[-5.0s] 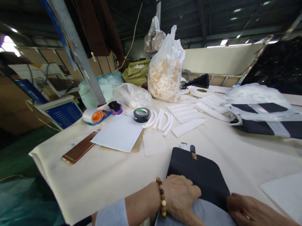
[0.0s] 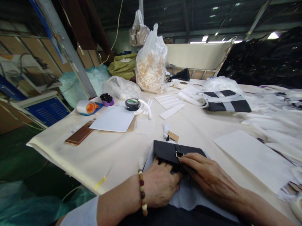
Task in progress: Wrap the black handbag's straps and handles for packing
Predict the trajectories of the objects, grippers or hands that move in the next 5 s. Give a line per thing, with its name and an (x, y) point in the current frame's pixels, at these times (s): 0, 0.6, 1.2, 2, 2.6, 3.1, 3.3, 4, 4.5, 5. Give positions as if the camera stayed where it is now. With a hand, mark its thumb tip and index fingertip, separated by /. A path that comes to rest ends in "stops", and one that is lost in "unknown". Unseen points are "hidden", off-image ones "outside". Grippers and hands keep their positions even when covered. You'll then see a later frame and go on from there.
black handbag: (185, 190) (186, 195) (186, 201) (186, 203) (187, 205) (187, 206) (188, 206) (189, 204) stops
left hand: (179, 188)/(183, 177) (177, 190)/(177, 183) (175, 193)/(172, 187) (179, 207)/(174, 205) (188, 221)/(186, 194) (189, 220)/(190, 191) (189, 219)/(190, 195) (187, 221)/(184, 205) (186, 220)/(184, 204) (187, 223)/(183, 206)
right hand: (190, 168)/(177, 164) (183, 166)/(179, 169) (185, 168)/(181, 171) (187, 177)/(179, 182) (191, 176)/(182, 170) (195, 177)/(184, 168) (190, 170)/(183, 167) (187, 174)/(186, 181) (186, 171)/(176, 164) (183, 167)/(178, 165)

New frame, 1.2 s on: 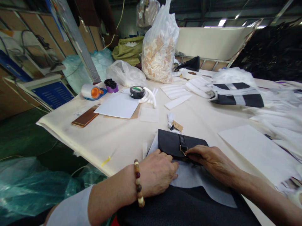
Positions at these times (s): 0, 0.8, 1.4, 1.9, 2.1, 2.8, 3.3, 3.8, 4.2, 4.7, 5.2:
black handbag: (187, 183) (187, 185) (189, 186) (189, 187) (190, 188) (190, 186) (190, 186) (189, 186) (188, 187) (188, 189) (187, 191)
translucent tissue sheet: (189, 175) (185, 174) (188, 175) (189, 175) (190, 176) (188, 173) (189, 175) (188, 174) (186, 176) (185, 178) (186, 183)
left hand: (177, 176)/(174, 171) (180, 188)/(175, 186) (189, 199)/(189, 177) (190, 199)/(193, 175) (191, 198)/(192, 178) (188, 199)/(186, 186) (187, 198)/(185, 186) (187, 201)/(184, 187) (185, 198)/(182, 187) (182, 203)/(181, 192) (174, 186)/(181, 174)
right hand: (189, 155)/(184, 158) (190, 164)/(181, 168) (194, 162)/(186, 156) (199, 163)/(188, 155) (195, 156)/(187, 154) (191, 161)/(188, 167) (189, 157)/(180, 151) (187, 153)/(182, 152) (184, 162)/(177, 163) (187, 168)/(180, 171) (201, 182)/(188, 161)

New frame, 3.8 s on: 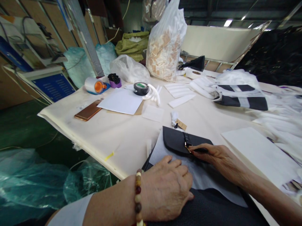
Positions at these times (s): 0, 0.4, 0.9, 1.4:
translucent tissue sheet: (193, 172) (191, 173) (190, 176) (193, 180)
left hand: (194, 198)/(190, 184) (191, 195)/(187, 184) (188, 199)/(186, 189) (182, 183)/(187, 172)
right hand: (192, 152)/(186, 150) (189, 160)/(181, 161) (190, 167)/(184, 168) (207, 180)/(194, 159)

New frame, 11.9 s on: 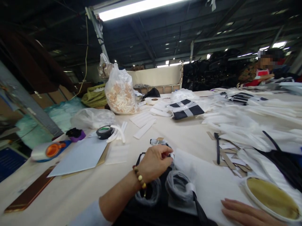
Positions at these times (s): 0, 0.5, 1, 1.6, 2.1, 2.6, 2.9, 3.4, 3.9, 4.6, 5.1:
black handbag: (164, 191) (163, 186) (162, 182) (163, 179) (164, 179) (163, 179) (161, 181) (161, 185) (157, 183) (161, 183) (161, 180)
white foam wrapping sheet: (208, 183) (205, 180) (195, 175) (191, 173) (186, 174) (185, 177) (186, 178) (185, 182) (183, 183) (184, 181) (184, 180)

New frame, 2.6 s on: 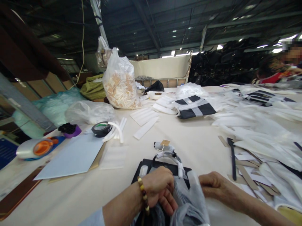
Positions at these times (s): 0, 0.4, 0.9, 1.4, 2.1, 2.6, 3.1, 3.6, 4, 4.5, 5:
black handbag: (166, 200) (163, 201) (163, 201) (158, 201) (163, 198) (163, 194) (163, 194) (158, 190) (160, 190) (160, 187) (160, 185)
white foam wrapping sheet: (194, 198) (195, 200) (191, 200) (189, 200) (190, 198) (190, 195) (191, 195) (188, 190) stops
left hand: (173, 193)/(179, 186) (181, 197)/(173, 182) unknown
right hand: (196, 195)/(195, 203) (196, 203)/(191, 205) (184, 179)/(189, 182) (182, 176)/(187, 180) (183, 178)/(185, 179) (184, 178)/(183, 177) (183, 174)/(181, 167) (181, 161)/(178, 156) (169, 159)/(165, 151) (167, 156)/(167, 156) (165, 155)/(166, 154)

